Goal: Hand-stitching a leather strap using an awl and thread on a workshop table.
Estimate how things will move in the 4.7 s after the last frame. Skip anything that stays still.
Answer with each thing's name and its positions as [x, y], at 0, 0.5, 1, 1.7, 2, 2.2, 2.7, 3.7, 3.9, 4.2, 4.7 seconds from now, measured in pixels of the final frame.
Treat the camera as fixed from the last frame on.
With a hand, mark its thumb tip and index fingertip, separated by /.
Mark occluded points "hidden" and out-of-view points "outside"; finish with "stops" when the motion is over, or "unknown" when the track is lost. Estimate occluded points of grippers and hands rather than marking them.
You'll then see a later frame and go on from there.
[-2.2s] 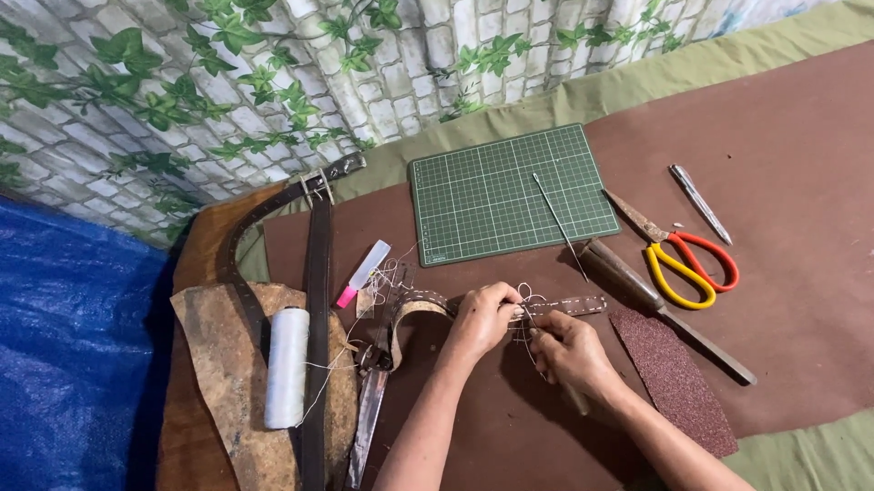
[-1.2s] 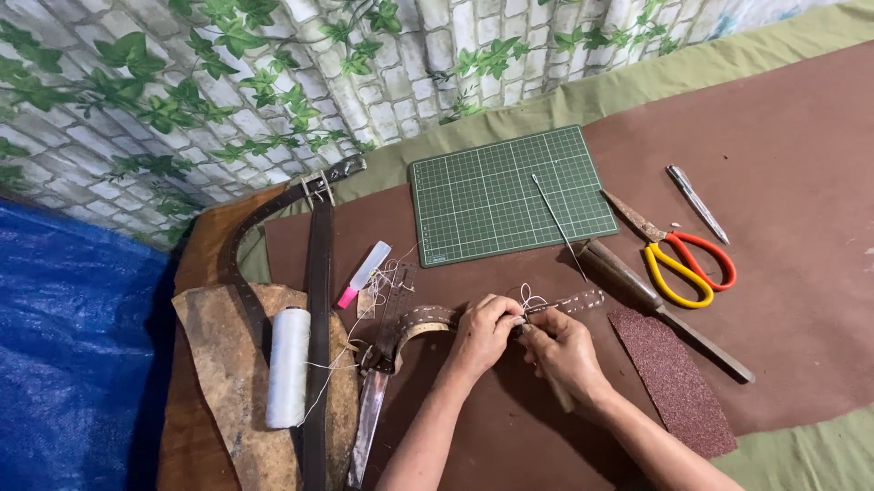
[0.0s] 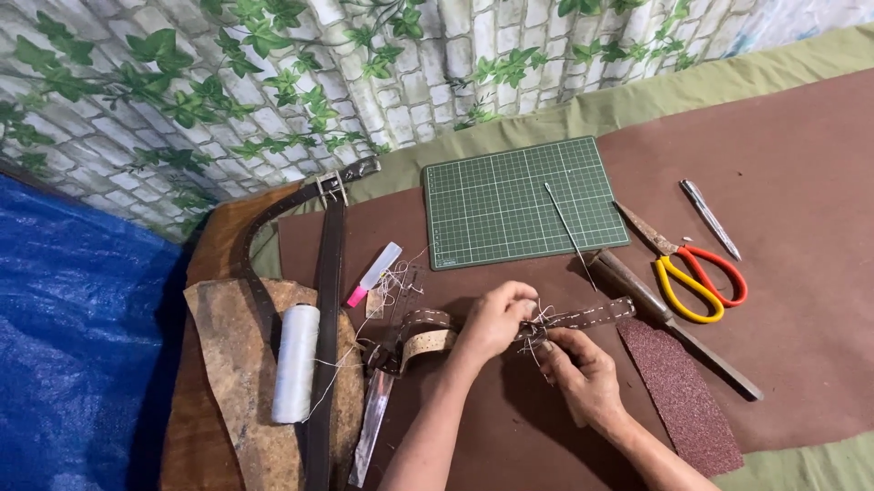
white stitching thread: [535, 319] [536, 319] [538, 320] [525, 300] [531, 308] [529, 300] [531, 301] [536, 295] stops
left hand: [529, 303]/[536, 297] [525, 297]/[535, 290] [542, 313]/[549, 296] [500, 286]/[511, 266] [522, 281]/[525, 275] [544, 302]/[514, 329] [532, 331]/[531, 323] [531, 305]/[533, 322] [536, 312]/[537, 324] [537, 303]/[539, 319] [544, 334]/[540, 327]

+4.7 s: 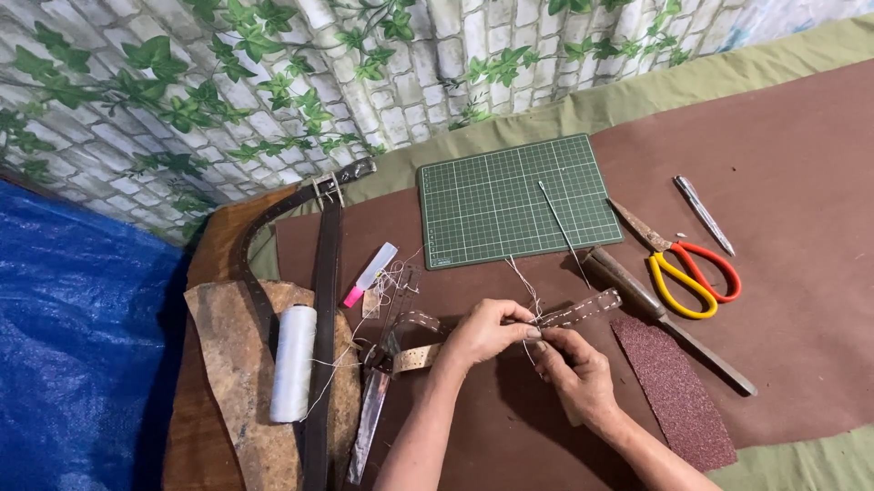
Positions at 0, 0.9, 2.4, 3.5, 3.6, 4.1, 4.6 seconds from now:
white stitching thread: [529, 292] [525, 284] [553, 297] [544, 292] [545, 292] [546, 299] [547, 308]
right hand: [540, 348]/[538, 337] [526, 297]/[556, 313] [571, 284]/[560, 284] [559, 314]/[547, 327] [560, 315]/[545, 330] [556, 308]/[550, 315] [551, 312]/[568, 314]

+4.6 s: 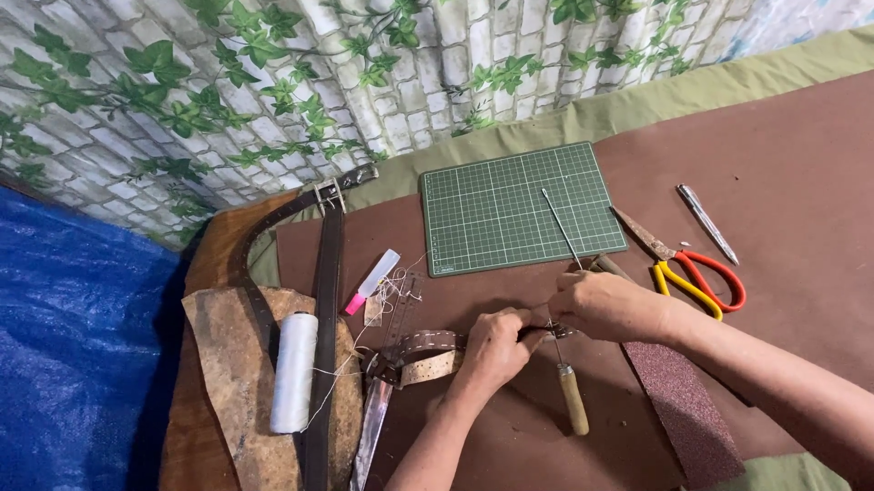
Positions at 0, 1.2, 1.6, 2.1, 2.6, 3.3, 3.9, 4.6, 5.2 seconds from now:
brown leather strap with white stitching: [448, 340] [459, 345] [460, 346] [461, 345] [461, 342] [534, 346] [524, 347] [535, 334] [527, 304]
awl with wooden handle: [569, 390] [569, 390] [569, 390] [569, 390] [569, 390] [580, 380] [587, 383] [587, 381] [598, 369]
white stitching thread: [553, 315] [556, 328] [560, 328] [562, 319] [561, 324] [559, 300] [562, 302] [560, 304] [521, 311]
left hand: [546, 333]/[543, 322] [550, 335]/[530, 334] [564, 340]/[543, 338] [562, 340]/[549, 316] [561, 331]/[550, 343] [549, 316]/[546, 327] [538, 308]/[544, 326] [537, 322]/[541, 318] [515, 307]/[514, 284]
right hand: [557, 319]/[574, 321] [544, 319]/[549, 324] [554, 321]/[561, 326] [572, 312]/[579, 319] [567, 313]/[572, 318] [557, 380]/[579, 347] [561, 377]/[564, 350] [563, 378]/[558, 358] [588, 375]/[581, 354]

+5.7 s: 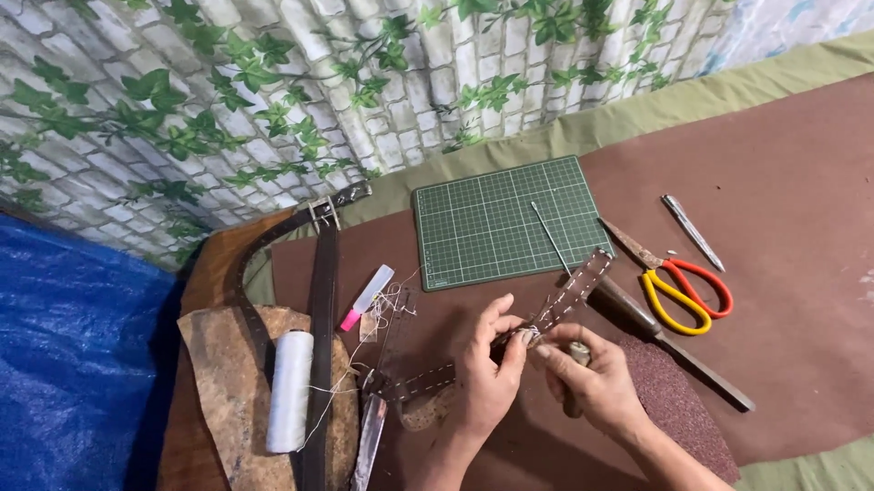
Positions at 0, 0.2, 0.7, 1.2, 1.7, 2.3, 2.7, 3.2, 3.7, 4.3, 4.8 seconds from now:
brown leather strap with white stitching: [448, 374] [441, 375] [444, 390] [446, 397] [438, 385] [440, 386] [442, 397] [526, 372] [528, 361] [545, 346] [506, 354]
awl with wooden handle: [578, 359] [591, 366] [597, 377] [618, 363] [607, 356] [604, 383] [612, 388] [604, 369] [603, 346] [513, 282] [515, 340]
white stitching thread: [533, 334] [540, 342] [549, 355] [553, 355] [546, 344] [538, 348] [541, 348] [546, 345] [536, 308] [500, 332] [499, 363]
left hand: [522, 335]/[508, 299] [519, 336]/[511, 305] [540, 345]/[532, 330] [535, 358]/[539, 348] [541, 355]/[531, 344] [534, 352]/[534, 350] [539, 354]/[535, 354] [503, 364]/[507, 336] [489, 301]/[508, 300] [431, 342]/[439, 348] [493, 383]/[478, 378]
right hand: [542, 352]/[545, 345] [554, 363]/[558, 365] [559, 375]/[565, 379] [583, 345]/[576, 362] [567, 335]/[564, 348] [600, 385]/[576, 372] [576, 371]/[569, 353] [561, 337]/[569, 339] [553, 292]/[545, 294] [499, 295]/[518, 310] [482, 355]/[469, 319]

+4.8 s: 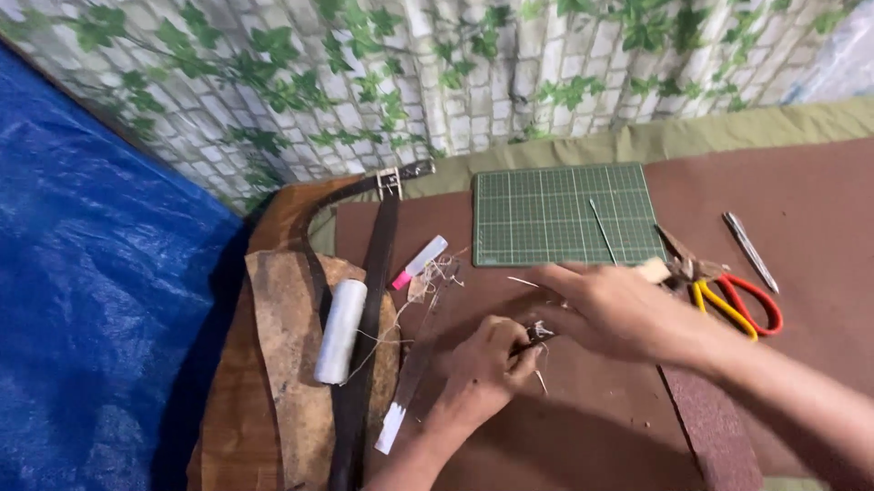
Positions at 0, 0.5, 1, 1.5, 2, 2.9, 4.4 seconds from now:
brown leather strap with white stitching: [549, 327] [618, 347] [635, 358] [640, 363] [643, 372] [654, 380] [638, 362]
awl with wooden handle: [574, 299] [625, 435] [622, 442] [618, 438] [614, 438] [620, 468] [629, 443]
white stitching thread: [541, 334] [576, 372] [596, 381] [602, 385] [606, 392] [618, 399] [600, 393]
left hand: [533, 352]/[520, 344] [570, 405]/[559, 366] [586, 400]/[582, 383] [589, 405]/[591, 384] [595, 411]/[594, 390] [602, 415]/[605, 404] [589, 412]/[584, 402]
right hand: [535, 314]/[526, 283] [621, 444]/[594, 413] [611, 441]/[590, 418] [606, 442]/[596, 421] [607, 438]/[602, 406] [618, 443]/[599, 454] [602, 437]/[605, 424]

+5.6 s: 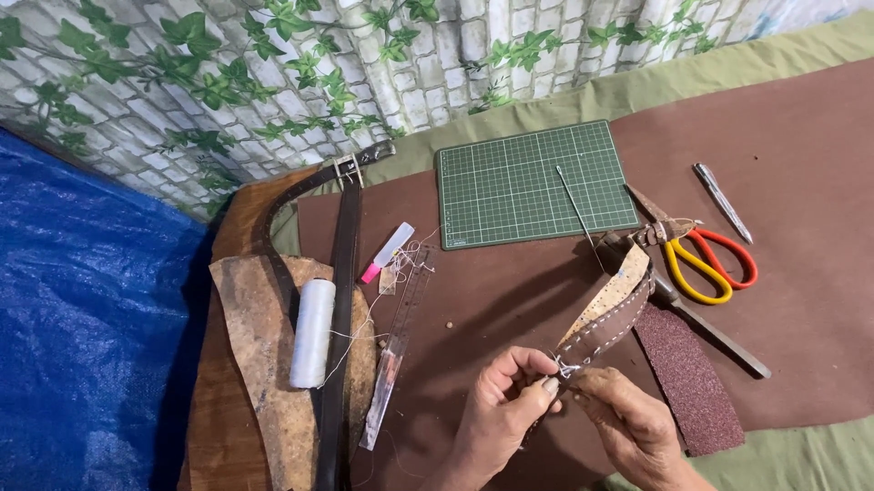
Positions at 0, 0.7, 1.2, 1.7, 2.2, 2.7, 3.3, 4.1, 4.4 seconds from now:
white stitching thread: [567, 368] [564, 364] [564, 369] [566, 369] [566, 372] [574, 380] [581, 380] [567, 376] [563, 378]
left hand: [551, 384]/[553, 374] [548, 382]/[554, 371] [551, 385]/[550, 377] [550, 387]/[555, 377] [548, 385]/[555, 376] [553, 392]/[563, 384] [559, 394]/[567, 382] [545, 377]/[566, 359] [547, 369]/[548, 370]
right hand: [580, 402]/[570, 386] [580, 408]/[574, 401] [579, 409]/[573, 402] [582, 409]/[574, 397] [591, 400]/[585, 391] [593, 402]/[588, 390] [576, 419]/[571, 411] [563, 409]/[558, 402] [560, 412]/[557, 406]

